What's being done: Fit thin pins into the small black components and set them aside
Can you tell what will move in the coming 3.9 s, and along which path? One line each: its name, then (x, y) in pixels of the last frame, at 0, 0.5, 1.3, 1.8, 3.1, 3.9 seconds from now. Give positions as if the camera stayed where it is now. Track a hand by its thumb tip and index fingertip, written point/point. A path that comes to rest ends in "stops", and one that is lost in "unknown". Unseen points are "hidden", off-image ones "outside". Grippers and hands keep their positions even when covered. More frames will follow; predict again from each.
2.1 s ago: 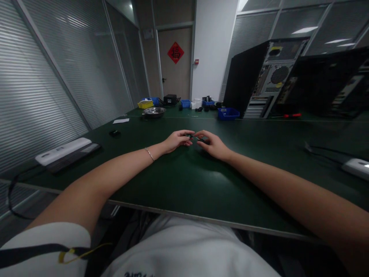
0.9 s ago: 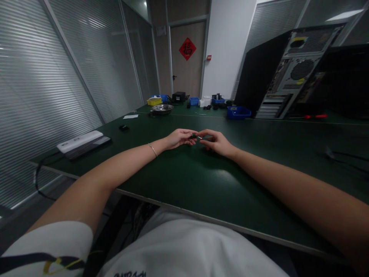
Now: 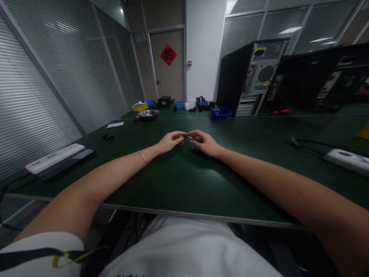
left hand: (184, 140)/(188, 135) (178, 135)/(178, 131) (180, 138)/(182, 134) (179, 138)/(182, 135) (181, 140)/(181, 137) (182, 139)/(182, 132)

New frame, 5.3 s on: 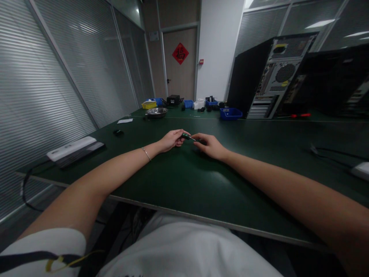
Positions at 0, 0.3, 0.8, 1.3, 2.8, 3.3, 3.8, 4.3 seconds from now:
small screwdriver with dark handle: (197, 140) (197, 140) (198, 138) (193, 144) (201, 133) stops
tiny green circuit board: (187, 136) (188, 138) (190, 147) hidden hidden (193, 136) stops
left hand: (185, 131)/(190, 135) (186, 131)/(191, 137) (185, 134)/(187, 129) (182, 135)/(185, 129) (188, 138)/(190, 134) (192, 141)/(192, 134) stops
right hand: (195, 144)/(190, 139) (195, 144)/(190, 140) (196, 143)/(192, 139) (193, 148)/(189, 145) (193, 136)/(196, 136) (194, 138)/(196, 137) stops

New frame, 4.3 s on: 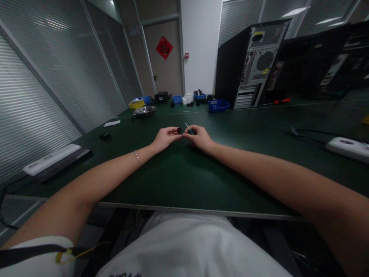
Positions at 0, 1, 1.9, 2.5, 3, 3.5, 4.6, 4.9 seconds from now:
small screwdriver with dark handle: (190, 130) (187, 131) (186, 136) (184, 135) (185, 134) (190, 134) (187, 136) (187, 136)
small black plastic component: (180, 131) (172, 131) (180, 135) (176, 131) (144, 124) (178, 132) (176, 133) (179, 135)
left hand: (183, 138)/(183, 130) (173, 127)/(175, 129) (185, 139)/(186, 134) (176, 131)/(179, 127) (145, 123)/(147, 121) (177, 133)/(181, 130) (178, 136)/(181, 133) (178, 136)/(182, 134)
right hand: (182, 135)/(185, 133) (180, 135)/(182, 135) (182, 143)/(179, 134) (182, 140)/(179, 127) (183, 139)/(179, 131) (186, 137)/(183, 131) (184, 139)/(181, 137) (184, 139)/(183, 140)

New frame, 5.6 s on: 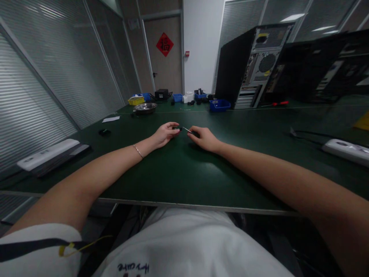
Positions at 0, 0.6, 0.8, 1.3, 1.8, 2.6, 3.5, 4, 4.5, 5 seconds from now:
left hand: (179, 132)/(178, 126) (179, 132)/(179, 128) (179, 132)/(179, 129) (181, 133)/(184, 133) (180, 130)/(186, 130) (181, 131)/(186, 131) (177, 130)/(175, 124) (182, 132)/(183, 124) stops

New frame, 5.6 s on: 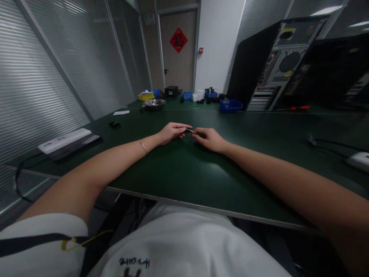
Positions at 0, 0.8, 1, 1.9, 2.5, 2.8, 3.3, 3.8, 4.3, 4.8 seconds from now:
small screwdriver with dark handle: (198, 133) (201, 131) (197, 134) (198, 132) (201, 130) (198, 132) (199, 130) stops
tiny green circuit board: (187, 132) (189, 140) hidden hidden (192, 132) hidden hidden hidden hidden hidden
left hand: (187, 131)/(192, 129) (186, 131)/(189, 125) (183, 129)/(186, 122) (190, 134)/(194, 130) (190, 132)/(191, 129) (190, 132)/(192, 131) (190, 131)/(192, 129) (193, 134)/(194, 129) stops
right hand: (194, 137)/(191, 137) (195, 135)/(194, 134) (192, 141)/(192, 137) (195, 137)/(194, 136) (196, 133)/(195, 133) (194, 135)/(192, 135) (193, 133)/(193, 132) (195, 131)/(194, 131) stops

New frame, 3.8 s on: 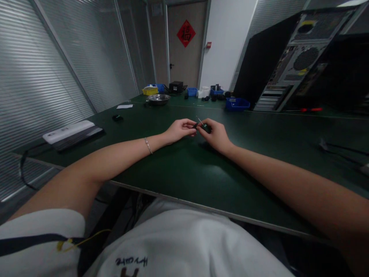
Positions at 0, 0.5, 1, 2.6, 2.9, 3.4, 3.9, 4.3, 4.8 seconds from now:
small black plastic component: (195, 126) (196, 126) (195, 127) (115, 107) (117, 106) (183, 122) (191, 127) stops
left hand: (196, 132)/(197, 126) (196, 133)/(198, 125) (195, 133)/(197, 126) (114, 105)/(113, 106) (116, 105)/(115, 106) (181, 123)/(182, 121) (190, 129)/(193, 126) (189, 124)/(192, 123) (189, 126)/(193, 124)
right hand: (199, 129)/(198, 128) (200, 128)/(199, 126) (197, 129)/(199, 127) (196, 135)/(193, 133) (195, 135)/(192, 133) (195, 132)/(193, 132) (195, 130)/(195, 125) (198, 132)/(197, 126) (198, 134)/(195, 129)

